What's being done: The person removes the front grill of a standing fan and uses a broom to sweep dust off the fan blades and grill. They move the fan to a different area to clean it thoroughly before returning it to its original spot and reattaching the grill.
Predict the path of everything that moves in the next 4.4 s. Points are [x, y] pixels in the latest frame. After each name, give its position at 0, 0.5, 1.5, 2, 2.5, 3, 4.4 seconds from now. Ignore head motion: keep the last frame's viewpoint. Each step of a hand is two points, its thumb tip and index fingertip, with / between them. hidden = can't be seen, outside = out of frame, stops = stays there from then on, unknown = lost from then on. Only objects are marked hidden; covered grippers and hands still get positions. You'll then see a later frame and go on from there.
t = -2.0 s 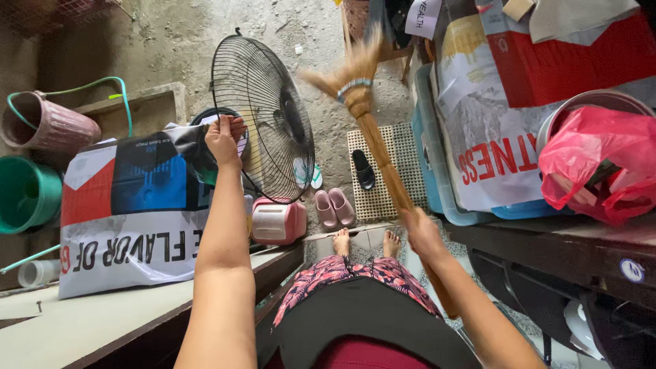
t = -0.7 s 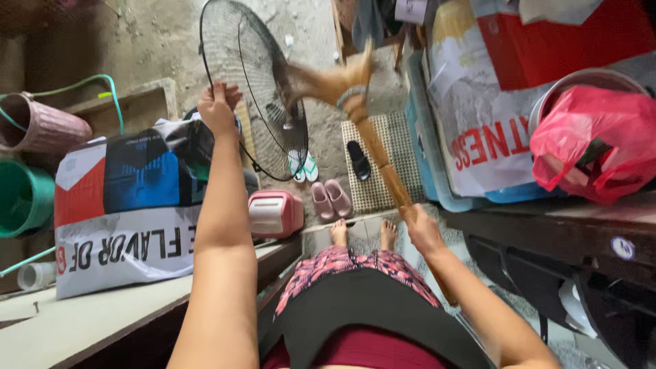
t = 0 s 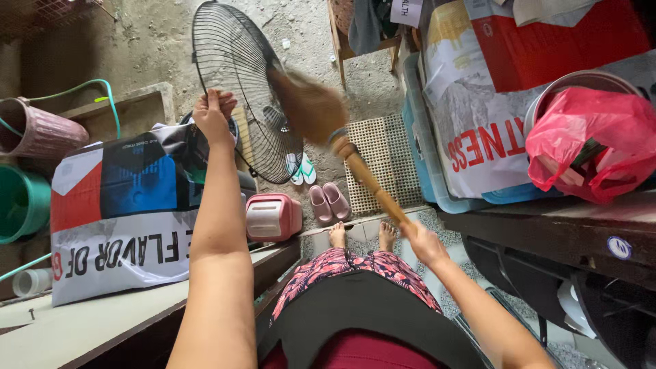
black wire fan grill: [249, 92] [257, 95] [243, 91] [252, 100] [250, 110] [240, 94] [289, 187]
straw broom: [377, 193] [382, 162] [381, 183] [383, 167] [368, 157] [391, 175] [334, 50]
left hand: [209, 89]/[219, 93] [217, 98]/[226, 101] [196, 84]/[212, 91] [204, 104]/[219, 112] [197, 107]/[214, 112] [187, 113]/[203, 117] [208, 195]/[215, 206]
right hand: [404, 225]/[406, 230] [397, 193]/[401, 198] [396, 206]/[397, 214] [396, 193]/[395, 206] [391, 197]/[391, 209] [395, 205]/[400, 210] [357, 104]/[352, 103]

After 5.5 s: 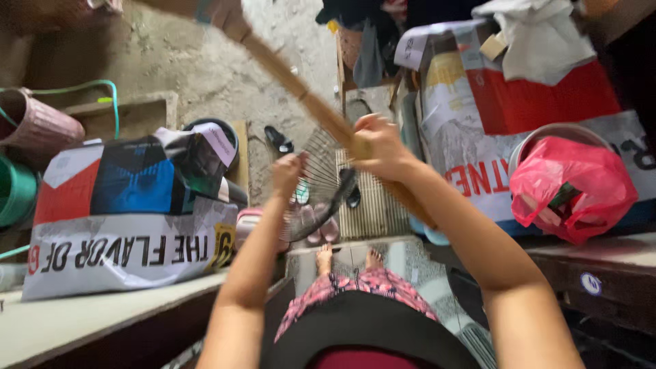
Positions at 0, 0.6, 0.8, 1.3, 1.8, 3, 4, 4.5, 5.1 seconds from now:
black wire fan grill: [318, 187] [254, 130] [241, 120] [244, 130] [243, 129] [217, 121] [230, 125] [225, 123] [238, 121]
straw broom: [313, 105] [355, 143] [366, 179] [373, 175] [357, 180] [344, 212] [369, 186] [363, 228] [367, 225]
left hand: [299, 155]/[306, 160] [213, 129]/[218, 147] [198, 121]/[207, 140] [195, 127]/[205, 146] [198, 130]/[207, 149] [168, 130]/[182, 147] [186, 115]/[197, 132] [175, 109]/[192, 124] [193, 111]/[206, 128]
right hand: [354, 168]/[352, 144] [367, 174]/[368, 173] [369, 188]/[372, 190] [375, 202]/[377, 204] [367, 200]/[371, 202] [361, 224]/[361, 228] [378, 208]/[376, 206] [375, 240]/[371, 243] [378, 238]/[376, 244]

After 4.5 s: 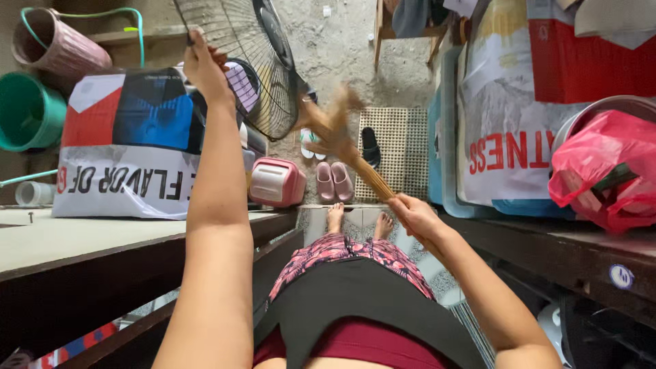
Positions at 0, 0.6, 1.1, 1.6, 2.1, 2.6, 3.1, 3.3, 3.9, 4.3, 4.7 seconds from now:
black wire fan grill: [244, 56] [258, 56] [280, 85] [288, 60] [291, 100] [331, 112] [328, 89] [313, 61] [302, 115] [293, 122] [301, 139]
straw broom: [379, 187] [384, 185] [425, 126] [407, 158] [443, 137] [411, 156] [411, 139] [411, 112] [406, 116] [375, 159] [384, 159]
left hand: [191, 34]/[209, 54] [211, 39]/[224, 60] [231, 74]/[232, 94] [248, 60]/[244, 77] [296, 141]/[291, 126] [280, 122]/[283, 125] [274, 122]/[285, 118] [232, 97]/[239, 71] [231, 129]/[228, 125] [254, 140]/[230, 126] [270, 159]/[250, 143]
right hand: [390, 201]/[385, 204] [393, 199]/[391, 205] [422, 141]/[417, 144] [411, 165]/[405, 173] [428, 136]/[431, 141] [404, 175]/[407, 174] [396, 164]/[401, 159] [395, 147]/[399, 138] [402, 143]/[409, 139] [376, 177]/[386, 175] [383, 173]/[394, 172]

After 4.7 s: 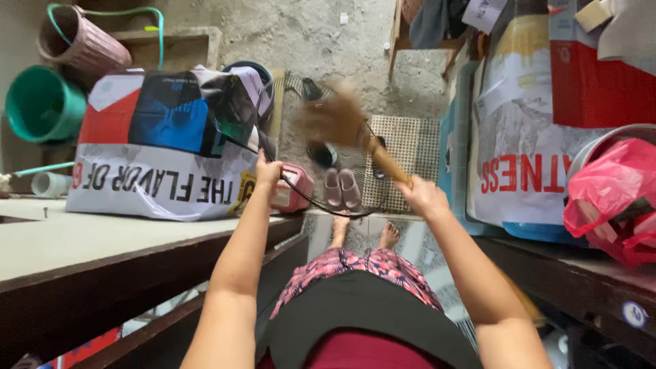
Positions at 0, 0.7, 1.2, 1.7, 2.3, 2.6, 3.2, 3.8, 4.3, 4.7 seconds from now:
black wire fan grill: [313, 146] [320, 141] [325, 134] [318, 133] [343, 144] [332, 141] [327, 130] [335, 141] [323, 139] [295, 125]
straw broom: [395, 172] [385, 201] [370, 166] [411, 168] [403, 147] [408, 203] [400, 152] [387, 164] [374, 192] [389, 159]
left hand: [281, 165]/[262, 147] [279, 165]/[259, 144] [282, 168]/[259, 149] [273, 168]/[250, 147] [283, 177]/[271, 156] [282, 175]/[267, 152] [280, 172]/[262, 153] [283, 174]/[278, 156] [280, 177]/[265, 155] [259, 170]/[237, 149]
right hand: [393, 186]/[405, 185] [391, 201]/[397, 202] [375, 183]/[384, 181] [410, 183]/[422, 181] [406, 165]/[400, 172] [411, 208]/[416, 219] [400, 169]/[410, 176] [391, 180]/[397, 178] [385, 200]/[388, 199] [397, 174]/[399, 177]

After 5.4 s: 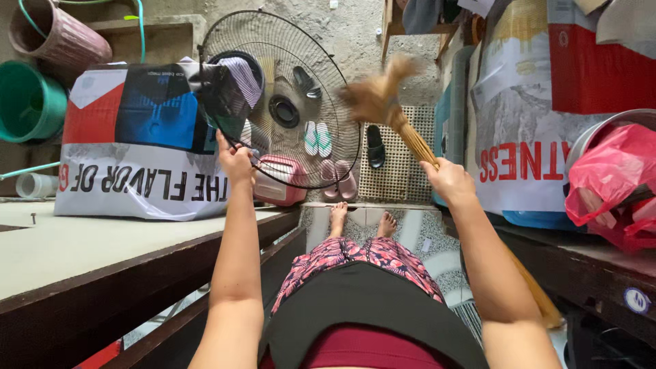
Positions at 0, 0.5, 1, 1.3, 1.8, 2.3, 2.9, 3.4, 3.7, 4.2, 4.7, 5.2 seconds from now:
black wire fan grill: [282, 103] [294, 119] [295, 120] [300, 114] [329, 131] [351, 130] [357, 142] [297, 125] [311, 122] [325, 132] [315, 130] [303, 122]
straw broom: [422, 153] [389, 162] [397, 169] [385, 147] [375, 145] [381, 110] [366, 101] [372, 182] [379, 167] [406, 159] [404, 131] [403, 136]
left hand: [246, 151]/[218, 131] [257, 160]/[232, 137] [255, 166]/[230, 141] [262, 165]/[237, 140] [281, 169]/[260, 148] [302, 170]/[284, 143] [306, 183]/[284, 159] [273, 162]/[246, 143] [273, 160]/[249, 140] [283, 165]/[261, 146] [273, 164]/[252, 141] [261, 164]/[239, 139]
right hand: [418, 166]/[430, 166] [394, 181]/[399, 181] [405, 184]/[408, 186] [392, 163]/[396, 165] [381, 162]/[382, 167] [371, 146]/[368, 137] [369, 136]/[372, 123] [380, 193]/[378, 176] [386, 179]/[382, 164] [404, 180]/[410, 165] [398, 153]/[399, 133] [400, 154]/[404, 139]

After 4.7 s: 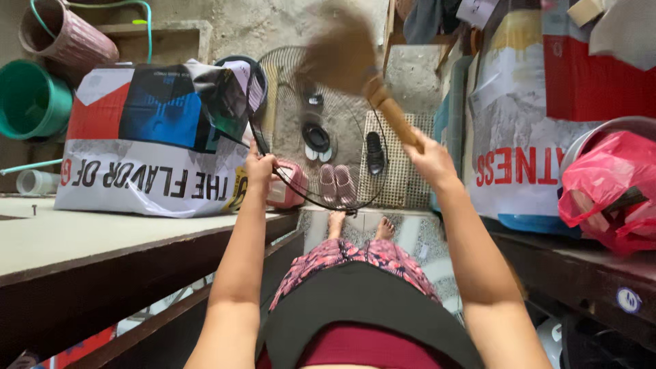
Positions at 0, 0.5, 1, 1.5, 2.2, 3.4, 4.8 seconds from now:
black wire fan grill: [317, 129] [305, 121] [321, 120] [280, 99] [303, 104] [311, 131] [307, 112]
straw broom: [404, 130] [403, 136] [397, 123] [401, 190] [383, 191] [384, 167] [371, 184]
left hand: [274, 161]/[254, 138] [262, 160]/[242, 136] [264, 157]/[249, 132] [235, 114]/[222, 82] [254, 105]/[248, 78] [260, 123]/[259, 105] [273, 141]/[251, 120]
right hand: [398, 152]/[399, 132] [399, 153]/[404, 139] [389, 139]/[393, 130] [397, 202]/[396, 195] [383, 197]/[381, 184] [389, 187]/[386, 168] [377, 192]/[376, 178]

